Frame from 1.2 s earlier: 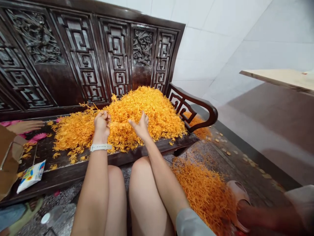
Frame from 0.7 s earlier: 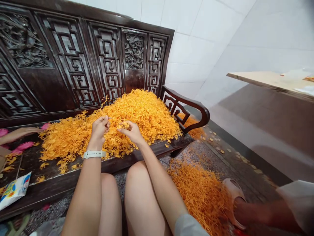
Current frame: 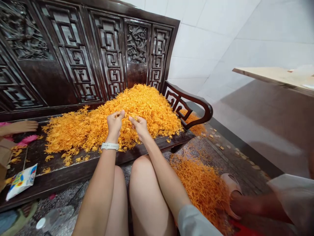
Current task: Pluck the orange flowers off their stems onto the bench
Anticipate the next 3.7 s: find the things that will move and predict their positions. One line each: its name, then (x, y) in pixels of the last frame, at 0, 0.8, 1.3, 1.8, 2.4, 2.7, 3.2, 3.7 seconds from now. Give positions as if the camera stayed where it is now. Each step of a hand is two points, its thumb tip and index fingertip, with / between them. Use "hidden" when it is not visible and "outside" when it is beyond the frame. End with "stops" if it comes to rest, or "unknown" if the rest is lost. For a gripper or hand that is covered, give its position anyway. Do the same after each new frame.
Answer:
orange flower stem: (126, 116) (111, 100) (119, 116) (67, 107) (138, 122) (138, 124) (90, 93) (118, 123)
left hand: (125, 111)/(123, 117) (109, 112)/(105, 116) (116, 111)/(109, 117) (89, 113)/(85, 122) (136, 124)/(127, 124) (132, 132)/(128, 132) (102, 111)/(104, 116) (119, 121)/(116, 127)
right hand: (128, 116)/(131, 121) (132, 110)/(131, 113) (128, 111)/(132, 120) unknown

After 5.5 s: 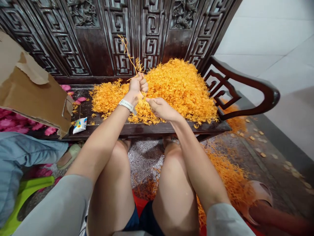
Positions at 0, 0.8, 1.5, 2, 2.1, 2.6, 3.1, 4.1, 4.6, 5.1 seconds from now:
orange flower stem: (132, 64) (131, 72) (110, 76) (156, 67) (157, 61) (130, 67) (127, 66) (129, 70) (116, 68) (144, 69)
left hand: (136, 69)/(138, 76) (136, 77)/(138, 81) (122, 76)/(124, 81) (152, 81)/(153, 86) (155, 80)/(155, 85) (136, 74)/(138, 78) (135, 75)/(136, 80) (135, 76)/(137, 82) (122, 78)/(123, 81) (149, 76)/(151, 80)
right hand: (142, 99)/(154, 109) (151, 97)/(151, 102) (155, 108)/(151, 107) (149, 102)/(152, 102) (149, 101)/(151, 102) (151, 97)/(154, 100) (151, 95)/(155, 99) (144, 101)/(146, 105) (142, 101)/(138, 96) unknown

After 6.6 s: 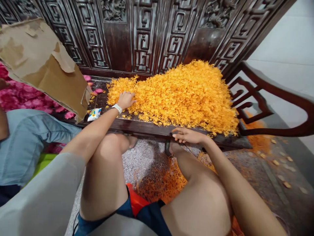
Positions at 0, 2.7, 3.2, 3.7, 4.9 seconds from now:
left hand: (135, 99)/(134, 96) (127, 92)/(129, 96) (128, 91)/(129, 93) unknown
right hand: (172, 136)/(171, 134) (174, 65)/(175, 67) unknown

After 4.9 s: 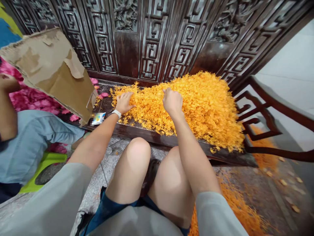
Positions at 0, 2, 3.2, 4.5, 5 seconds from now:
orange flower stem: hidden (173, 83) (176, 83) (166, 86) (154, 92)
left hand: (135, 105)/(132, 93) (166, 93)/(167, 96) (170, 96)/(167, 99) (162, 93)/(159, 99) (155, 92)/(152, 97)
right hand: (166, 90)/(166, 94) (178, 86)/(171, 96) (179, 81)/(172, 92) (158, 103)/(164, 97) (156, 103)/(156, 102)

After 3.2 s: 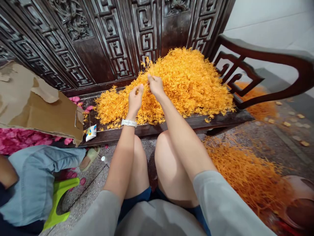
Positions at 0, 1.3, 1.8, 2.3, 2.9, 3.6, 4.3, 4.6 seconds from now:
orange flower stem: (146, 71) (138, 77) (130, 87) (115, 93) (128, 86) (133, 84) (132, 91) (112, 89)
left hand: (145, 85)/(145, 89) (138, 85)/(136, 92) (132, 87)/(132, 93) unknown
right hand: (148, 68)/(147, 81) (138, 96)/(141, 88) (136, 96)/(135, 96) (117, 99)/(115, 94) (148, 81)/(150, 80) (139, 84)/(144, 87) (137, 98)/(137, 93) (122, 98)/(122, 89)

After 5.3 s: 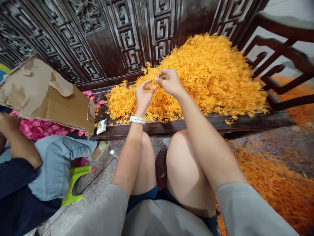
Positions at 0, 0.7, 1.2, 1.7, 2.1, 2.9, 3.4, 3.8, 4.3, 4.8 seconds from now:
orange flower stem: (150, 76) (148, 78) (132, 85) (104, 74) (139, 80) (144, 78) (144, 78) (149, 85) (166, 78) (171, 90)
left hand: (158, 85)/(152, 80) (144, 78)/(145, 86) (136, 90)/(135, 88) (113, 82)/(121, 84) (138, 76)/(138, 80) (147, 76)/(144, 75) (145, 78)/(138, 78) (149, 76)/(148, 77) (163, 72)/(164, 78) (159, 68)/(159, 79)
right hand: (154, 79)/(156, 79) (163, 71)/(166, 76) (162, 60)/(161, 68) (182, 52)/(177, 59) (148, 72)/(150, 72) (144, 80)/(145, 75) (144, 85)/(146, 71) (151, 85)/(151, 82) (163, 76)/(169, 76) (159, 79)/(163, 80)

